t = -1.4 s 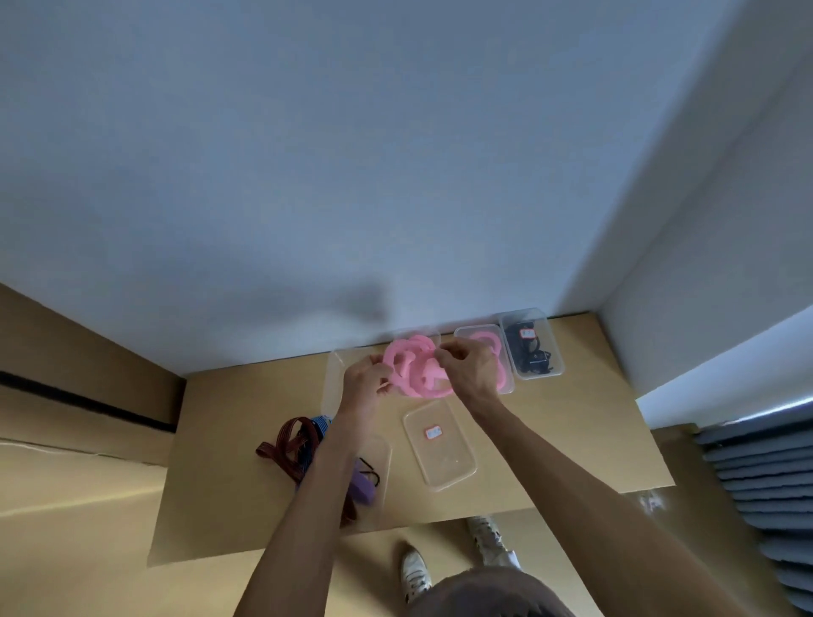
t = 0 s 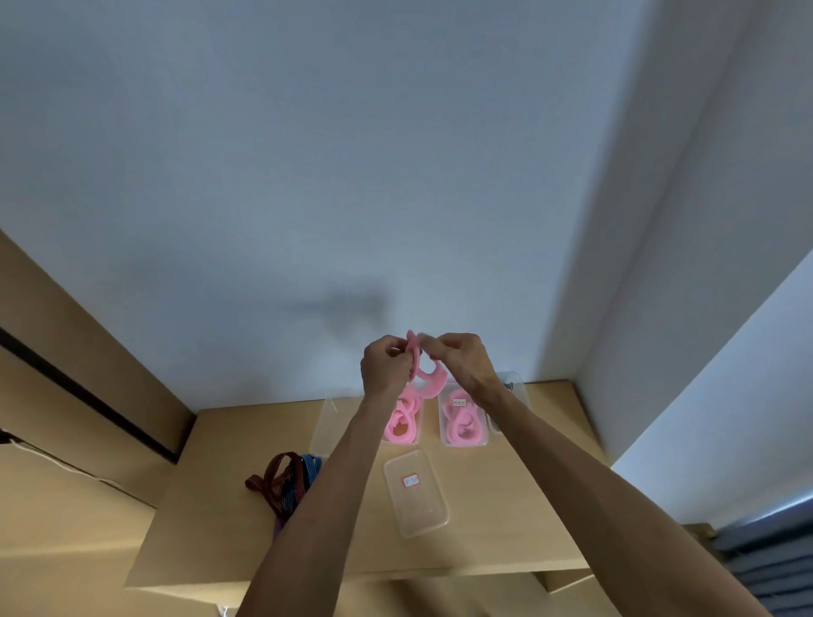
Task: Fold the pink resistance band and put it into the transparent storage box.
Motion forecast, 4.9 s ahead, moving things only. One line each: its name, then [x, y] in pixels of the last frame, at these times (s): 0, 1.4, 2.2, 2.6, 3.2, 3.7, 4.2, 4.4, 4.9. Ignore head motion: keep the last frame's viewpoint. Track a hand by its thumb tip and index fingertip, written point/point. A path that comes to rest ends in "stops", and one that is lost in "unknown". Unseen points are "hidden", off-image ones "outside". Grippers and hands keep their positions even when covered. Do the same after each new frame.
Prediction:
pink figure-eight resistance band: [423, 368] [405, 365] [395, 381] [410, 365] [403, 353] [406, 356] [401, 365] [402, 371] [411, 383]
left hand: [412, 335]/[416, 353] [394, 364]/[397, 367] [368, 361]/[374, 365] [410, 355]/[402, 353] [398, 351]/[405, 363] [378, 366]/[383, 364] [354, 385]/[360, 381] [366, 395]/[370, 400] [389, 384]/[382, 393]
right hand: [423, 332]/[426, 360] [440, 352]/[430, 358] [434, 396]/[435, 397] [421, 350]/[423, 350] [400, 335]/[405, 361] [443, 352]/[431, 355] [444, 357]/[430, 350] [436, 356]/[419, 351] [454, 362]/[440, 357]

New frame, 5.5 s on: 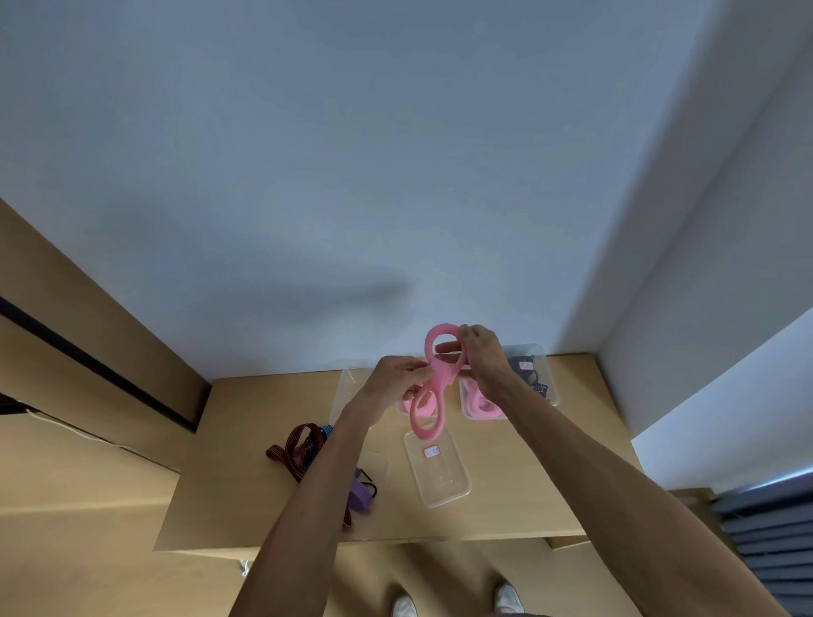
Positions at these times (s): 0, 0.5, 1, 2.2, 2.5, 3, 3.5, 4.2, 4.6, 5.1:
pink figure-eight resistance band: [438, 377] [419, 377] [417, 402] [419, 371] [419, 375] stops
transparent lid with label: [437, 466] [437, 466] [437, 466] [437, 466] [437, 466] [437, 466] [437, 466] [437, 466] [435, 464] [445, 481]
left hand: [433, 378]/[437, 373] [418, 381]/[408, 365] [417, 411]/[415, 394] [414, 387]/[418, 364] [416, 389]/[419, 373] [411, 385]/[411, 373] [408, 400]/[415, 369] [400, 401]/[405, 381] [406, 437]/[402, 442] [417, 451]/[419, 452]
right hand: [464, 330]/[451, 336] [426, 371]/[440, 354] [424, 401]/[429, 388] [427, 384]/[420, 373] [423, 386]/[422, 374] [425, 408]/[426, 378] [425, 400]/[427, 380] [441, 401]/[433, 388] [446, 436]/[447, 432] [470, 454]/[466, 450]

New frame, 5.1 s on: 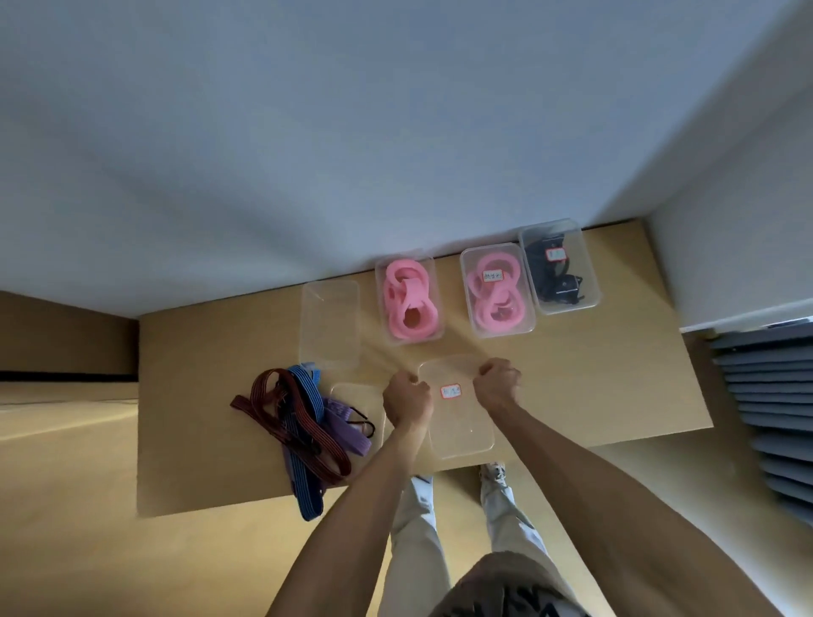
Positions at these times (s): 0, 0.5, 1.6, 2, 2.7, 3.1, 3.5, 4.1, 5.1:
pink figure-eight resistance band: [410, 299] [410, 299] [410, 299] [410, 299] [410, 299] [406, 319] [409, 323] [413, 328] [414, 320]
transparent lid with label: [455, 406] [431, 333] [410, 303] [416, 314] [421, 324] [415, 325] [414, 327] [417, 329] [416, 321]
transparent storage box: [409, 299] [409, 299] [409, 299] [409, 299] [409, 299] [411, 322] [411, 326] [415, 330] [415, 321]
left hand: [418, 387]/[422, 385] [391, 314]/[397, 319] [366, 293]/[376, 295] [369, 285]/[378, 295] [379, 289]/[380, 287] [380, 312]/[381, 307] [417, 366]/[391, 300] [410, 350]/[394, 306] [417, 360]/[405, 299]
right hand: [486, 382]/[479, 374] [472, 313]/[461, 300] [436, 280]/[429, 276] [447, 282]/[437, 266] [441, 281]/[437, 277] [416, 340]/[422, 293] [421, 361]/[427, 289] [441, 345]/[438, 322] [442, 338]/[437, 298]

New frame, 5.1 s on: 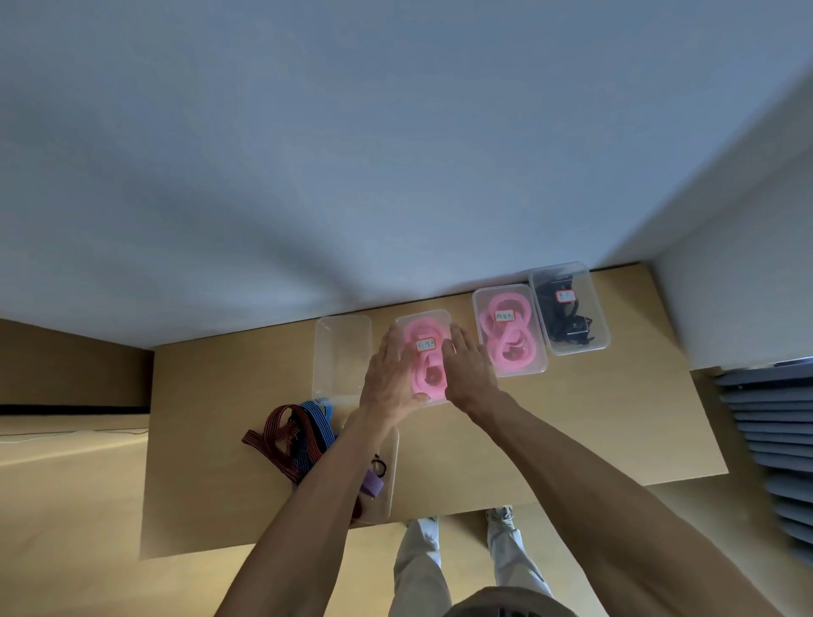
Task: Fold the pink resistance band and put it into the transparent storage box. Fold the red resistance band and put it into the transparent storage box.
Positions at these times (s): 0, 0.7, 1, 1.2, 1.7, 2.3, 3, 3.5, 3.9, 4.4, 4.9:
pink figure-eight resistance band: [428, 357] [431, 347] [437, 336] stops
transparent lid with label: [428, 357] [433, 348] [437, 338] stops
transparent storage box: [428, 359] [430, 348] [436, 337] [440, 331] [442, 330] [426, 346] stops
red striped resistance band: [287, 440] [287, 440] [287, 440] [287, 440] [287, 440] [302, 448] [312, 427] [311, 438] [277, 419] [283, 395] [266, 390]
left hand: [431, 398]/[419, 337] [441, 395]/[428, 341] [445, 380]/[436, 336] [455, 369]/[444, 327] [451, 367]/[447, 343] [302, 431]/[310, 423] [277, 478]/[268, 469] [250, 453]/[260, 429] [212, 403]/[221, 395] [67, 327]/[107, 312] [70, 346]/[45, 423]
right hand: [455, 376]/[451, 336] [451, 364]/[455, 317] [480, 360]/[475, 317] [492, 357]/[494, 313] [483, 352]/[480, 314] [371, 422]/[358, 403] [307, 492]/[303, 471] [292, 455]/[284, 469] [205, 397]/[233, 349] [135, 394]/[111, 344] [103, 331]/[88, 333]

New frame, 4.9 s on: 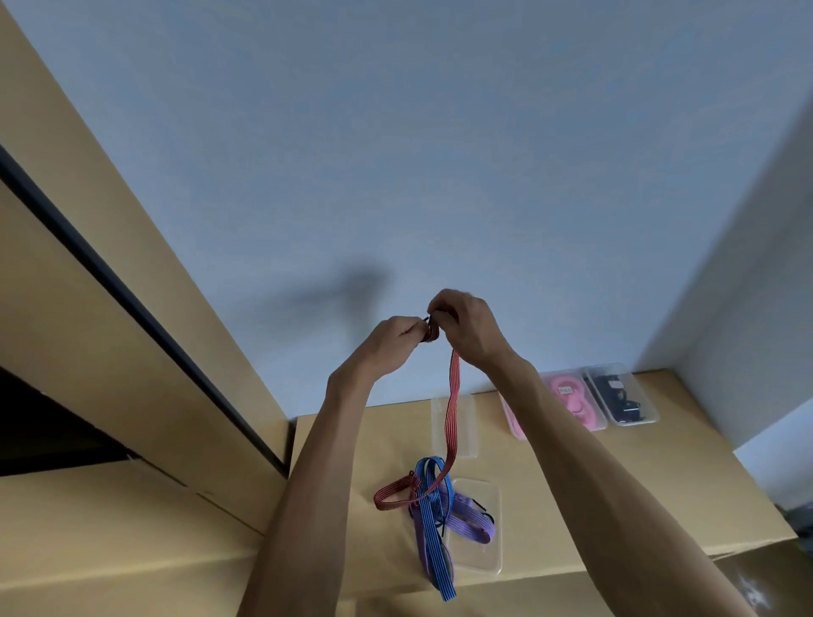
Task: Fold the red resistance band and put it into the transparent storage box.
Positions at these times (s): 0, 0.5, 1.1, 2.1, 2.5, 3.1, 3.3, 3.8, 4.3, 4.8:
red striped resistance band: [452, 394] [459, 381] [424, 365] [413, 332] [401, 325] [410, 271] [394, 279] [409, 314] [437, 369] [446, 378]
left hand: [421, 324]/[420, 349] [416, 325]/[425, 335] [398, 288]/[401, 294] [394, 227]/[393, 215] [393, 221]/[402, 206] [376, 169]/[402, 183] [372, 183]/[394, 202] [408, 257]/[407, 250] [428, 339]/[431, 333] [431, 344]/[448, 367]
right hand: [444, 315]/[435, 317] [439, 310]/[439, 308] [427, 306]/[414, 314] [419, 235]/[415, 234] [421, 214]/[418, 207] [418, 164]/[413, 152] [419, 208]/[412, 196] [429, 262]/[417, 251] [462, 350]/[442, 331] [450, 354]/[448, 344]

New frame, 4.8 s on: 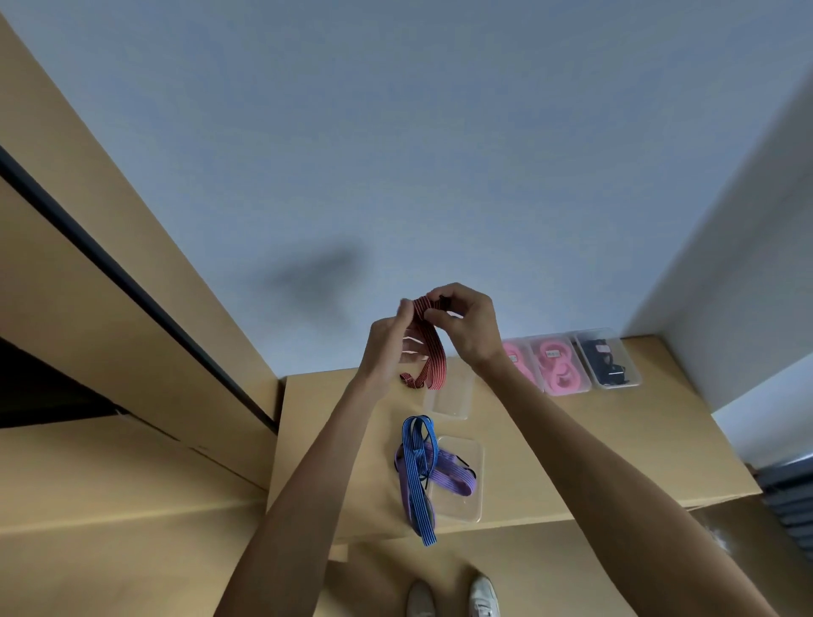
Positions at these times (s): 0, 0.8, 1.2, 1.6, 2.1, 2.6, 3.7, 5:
empty transparent storage box: [451, 389] [451, 389] [451, 389] [451, 389] [451, 389] [451, 389] [448, 384] [468, 379]
red striped resistance band: [428, 338] [425, 324] [424, 331] [419, 331] [418, 321] [424, 318] [389, 348] [428, 336]
left hand: [412, 303]/[429, 327] [421, 309]/[424, 305] [421, 310]/[422, 318] [415, 311]/[419, 302] [413, 310]/[412, 300] [415, 308]/[406, 287] [397, 347]/[383, 331] [428, 333]/[424, 320]
right hand: [431, 313]/[429, 303] [432, 312]/[432, 301] [425, 309]/[428, 303] [431, 316]/[426, 306] [433, 305]/[435, 302] [432, 306]/[431, 289] [441, 421]/[436, 401] [435, 328]/[437, 323]

